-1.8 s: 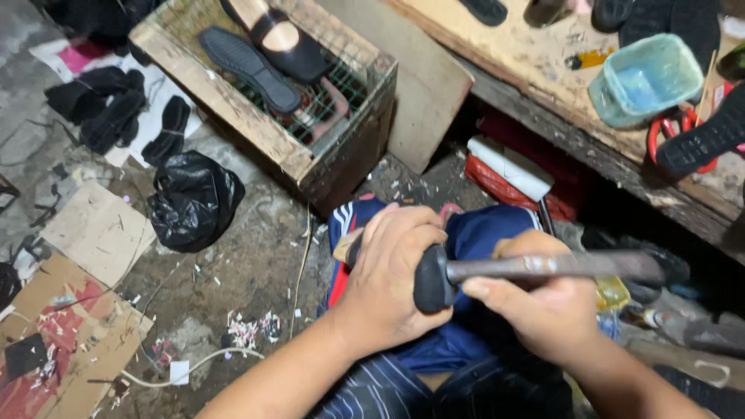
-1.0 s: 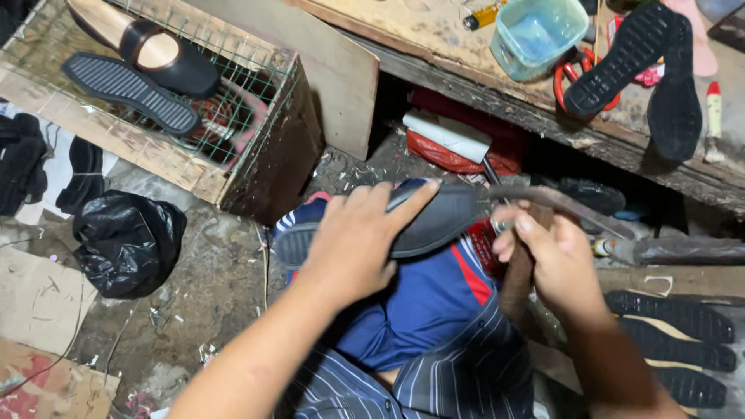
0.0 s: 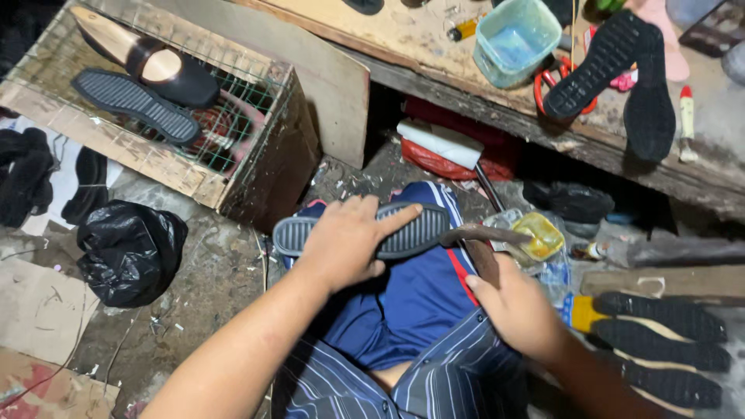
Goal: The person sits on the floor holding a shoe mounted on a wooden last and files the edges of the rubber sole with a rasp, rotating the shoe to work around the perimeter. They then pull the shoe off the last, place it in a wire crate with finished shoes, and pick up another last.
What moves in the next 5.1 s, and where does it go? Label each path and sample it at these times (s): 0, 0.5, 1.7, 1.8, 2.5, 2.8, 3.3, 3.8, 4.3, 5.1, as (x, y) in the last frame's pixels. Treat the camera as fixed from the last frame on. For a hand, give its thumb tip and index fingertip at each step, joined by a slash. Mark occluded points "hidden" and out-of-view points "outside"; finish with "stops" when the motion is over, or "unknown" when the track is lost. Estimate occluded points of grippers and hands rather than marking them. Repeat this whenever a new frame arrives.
black strap shoe on wooden last: (384, 236) (392, 242) (366, 231) (367, 234) (365, 232) (368, 235) (370, 234) (333, 240) (305, 298) (318, 294)
cobbler's hammer with wooden handle: (482, 250) (483, 232) (419, 257) (452, 227) (389, 221) (523, 238) (488, 240) (536, 219) (393, 244) (377, 239)
left hand: (375, 267)/(420, 205) (383, 279)/(407, 199) (317, 234)/(301, 222) (319, 234)/(301, 223) (306, 227)/(303, 213) (304, 229)/(302, 218) (306, 225)/(302, 214) (289, 238)/(282, 213) (284, 242)/(293, 239) (309, 237)/(315, 223)
right hand: (475, 278)/(484, 254) (488, 282)/(493, 267) (420, 291)/(434, 275) (442, 289)/(447, 270) (409, 270)/(417, 255) (458, 282)/(473, 265) (491, 287)/(500, 275) (495, 246)/(495, 233) (373, 266)/(373, 266) (351, 273)/(356, 270)

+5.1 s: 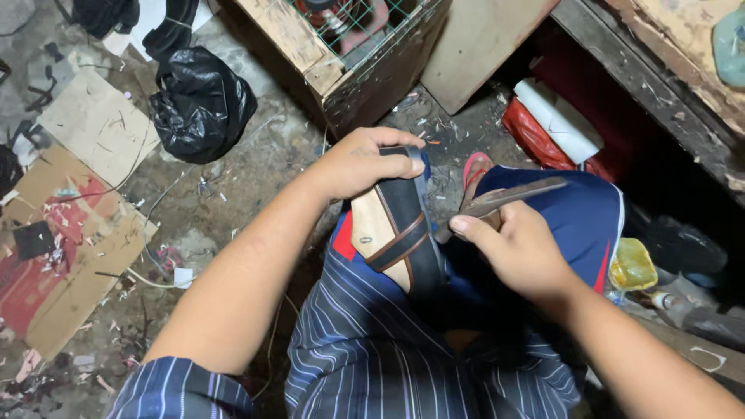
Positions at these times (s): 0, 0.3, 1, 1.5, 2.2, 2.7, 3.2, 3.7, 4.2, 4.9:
black strap shoe on wooden last: (399, 233) (380, 236) (394, 245) (398, 242) (398, 239) (398, 244) (377, 220) (378, 220) (377, 223) (383, 229)
cobbler's hammer with wooden handle: (495, 205) (533, 245) (488, 299) (479, 290) (481, 292) (511, 334) (495, 302) (487, 303) (509, 312) (455, 235)
left hand: (418, 171)/(423, 158) (389, 174)/(387, 164) (402, 178)/(393, 178) (411, 180)/(403, 179) (413, 180)/(403, 181) (405, 179)/(399, 182) (361, 144)/(360, 156) (367, 144)/(363, 155) (360, 149)/(358, 155) (379, 158)/(376, 158)
right hand: (452, 228)/(452, 227) (507, 261)/(502, 205) (453, 292)/(459, 259) (452, 282)/(456, 252) (450, 276)/(452, 245) (484, 323)/(484, 291) (467, 301)/(474, 267) (455, 289)/(456, 256) (474, 298)/(476, 261) (427, 253)/(423, 225)

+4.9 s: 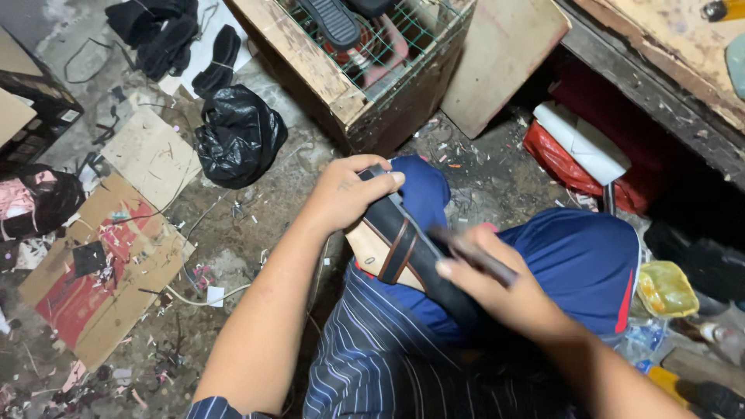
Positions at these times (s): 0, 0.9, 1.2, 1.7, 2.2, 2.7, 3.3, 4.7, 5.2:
black strap shoe on wooden last: (403, 248) (410, 250) (410, 252) (414, 250) (412, 272) (436, 269) (447, 213) (398, 204) (408, 204)
cobbler's hammer with wooden handle: (473, 254) (471, 270) (472, 198) (444, 140) (506, 289) (519, 272) (517, 219) (497, 260) (507, 236)
left hand: (398, 181)/(396, 181) (412, 163)/(411, 185) (411, 154)/(413, 180) (418, 171)/(417, 190) (425, 262)/(436, 198) (456, 297)/(447, 188) (464, 251)/(460, 158) (419, 213)/(428, 142) (419, 217)/(428, 140)
right hand: (446, 271)/(442, 244) (437, 257)/(451, 261) (437, 205)/(455, 190) (413, 156)/(427, 138) (465, 281)/(486, 279) (474, 260)/(488, 247) (478, 209)/(493, 187) (447, 235)/(477, 236) (456, 206)/(471, 218)

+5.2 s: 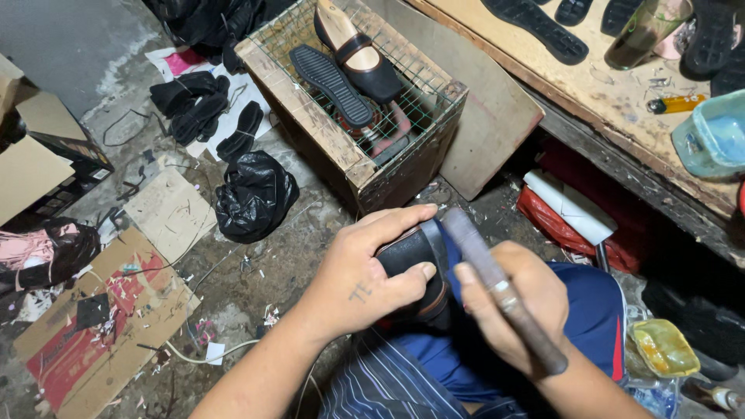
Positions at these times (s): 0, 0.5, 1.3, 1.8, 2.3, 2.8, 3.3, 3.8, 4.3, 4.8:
black strap shoe on wooden last: (417, 262) (430, 277) (408, 269) (419, 315) (423, 318) (434, 313) (435, 311) (436, 258) (446, 278) (444, 254)
cobbler's hammer with wooden handle: (503, 291) (484, 248) (469, 262) (483, 318) (470, 304) (479, 265) (454, 220) (563, 321) (552, 330) (519, 256)
left hand: (426, 273)/(433, 209) (450, 298)/(432, 226) (415, 272)/(406, 202) (405, 271)/(418, 247) (418, 271)/(430, 247) (418, 249)/(429, 241) (437, 271)/(427, 243) (461, 281)/(447, 214) (470, 299)/(462, 233) (476, 300)/(447, 211)
right hand: (457, 264)/(471, 275) (447, 246)/(471, 246) (434, 259)/(452, 248) (451, 314)/(468, 315) (445, 301)/(457, 302) (439, 275)/(456, 260) (424, 232)/(429, 224) (517, 322)/(537, 318) (497, 312)/(521, 315) (473, 255)/(488, 240)

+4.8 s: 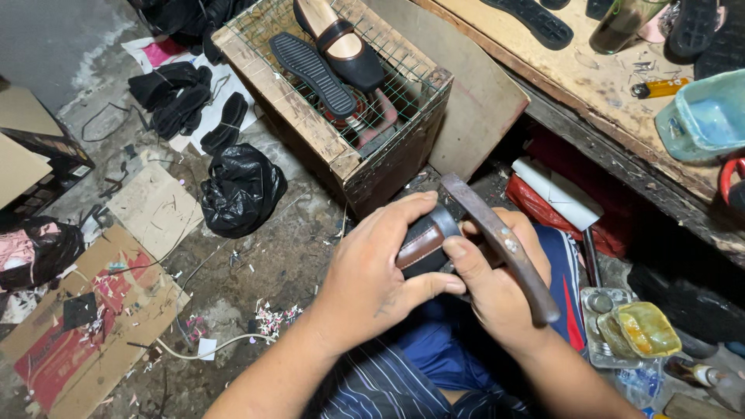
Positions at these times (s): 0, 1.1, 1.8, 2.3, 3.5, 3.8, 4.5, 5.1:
black strap shoe on wooden last: (426, 244) (319, 237) (313, 233) (326, 226) (369, 274) stops
cobbler's hammer with wooden handle: (503, 244) (440, 282) (414, 289) (411, 276) (448, 302) (444, 304) (441, 308) (448, 304)
left hand: (459, 290)/(428, 201) (318, 251)/(340, 236) (312, 247)/(323, 231) (330, 250)/(332, 225) (338, 198)/(338, 206) (345, 193)/(347, 200) (352, 194)/(355, 201) (355, 193)/(357, 201)
right hand: (457, 245)/(472, 229) (412, 292)/(415, 273) (387, 288)/(393, 282) (384, 280)/(392, 274) (415, 302)/(422, 293) (413, 296)/(421, 292) (407, 304)/(423, 306) (417, 306)/(426, 306)

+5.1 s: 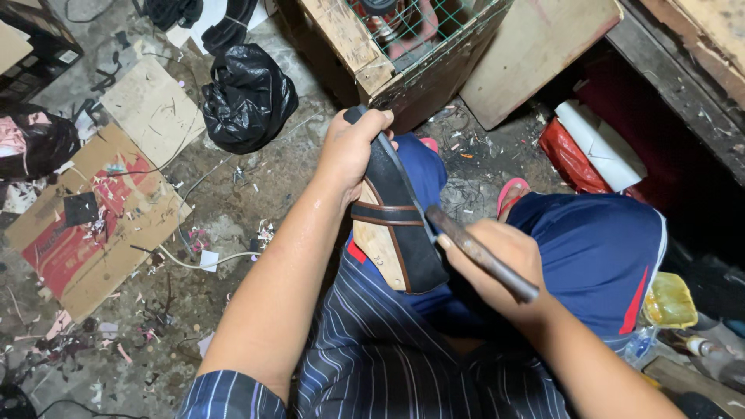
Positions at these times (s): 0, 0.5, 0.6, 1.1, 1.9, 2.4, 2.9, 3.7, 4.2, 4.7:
black strap shoe on wooden last: (393, 209) (394, 210) (390, 211) (393, 210) (398, 215) (410, 247) (419, 246) (416, 251) (417, 240) (425, 225)
cobbler's hammer with wooden handle: (480, 254) (467, 250) (472, 268) (463, 245) (468, 219) (490, 245) (470, 171) (535, 241) (514, 205) (503, 156)
left hand: (387, 113)/(387, 124) (387, 115)/(387, 125) (386, 117)/(387, 126) (390, 114)/(391, 122) (389, 121)/(388, 127) (405, 126)/(416, 149) (403, 118)/(428, 135) (421, 141)/(421, 157) (427, 135)/(431, 153) (426, 131)/(437, 153)
right hand: (443, 251)/(454, 252) (436, 249)/(451, 255) (437, 258)/(448, 259) (426, 237)/(442, 239) (431, 232)/(442, 212) (450, 235)/(465, 238) (428, 162)/(440, 172) (510, 255)/(514, 241) (461, 211)/(483, 207) (456, 162)/(472, 164)

